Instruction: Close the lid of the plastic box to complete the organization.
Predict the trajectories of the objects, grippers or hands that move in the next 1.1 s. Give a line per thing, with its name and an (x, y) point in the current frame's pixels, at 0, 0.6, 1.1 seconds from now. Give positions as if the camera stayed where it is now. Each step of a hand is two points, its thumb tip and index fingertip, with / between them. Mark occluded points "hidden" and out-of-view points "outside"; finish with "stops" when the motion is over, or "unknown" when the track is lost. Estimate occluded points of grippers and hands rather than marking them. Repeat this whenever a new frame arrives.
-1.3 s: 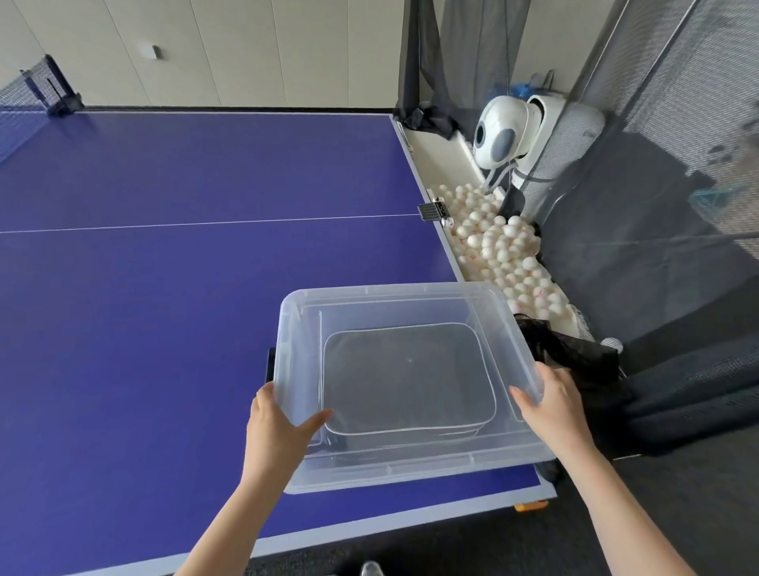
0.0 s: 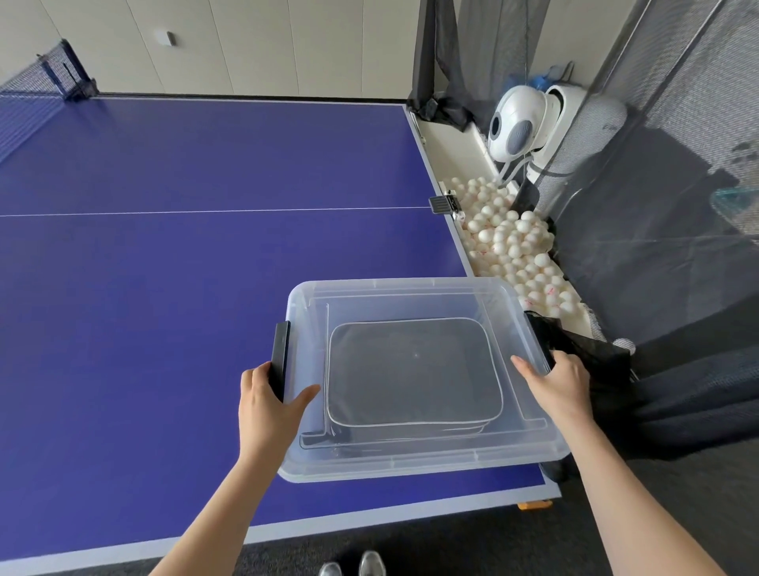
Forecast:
left hand: (316, 385)/(278, 367) (317, 383)/(282, 365) (316, 371)/(275, 338)
right hand: (515, 358)/(547, 355) (515, 359)/(546, 353) (502, 347)/(531, 320)

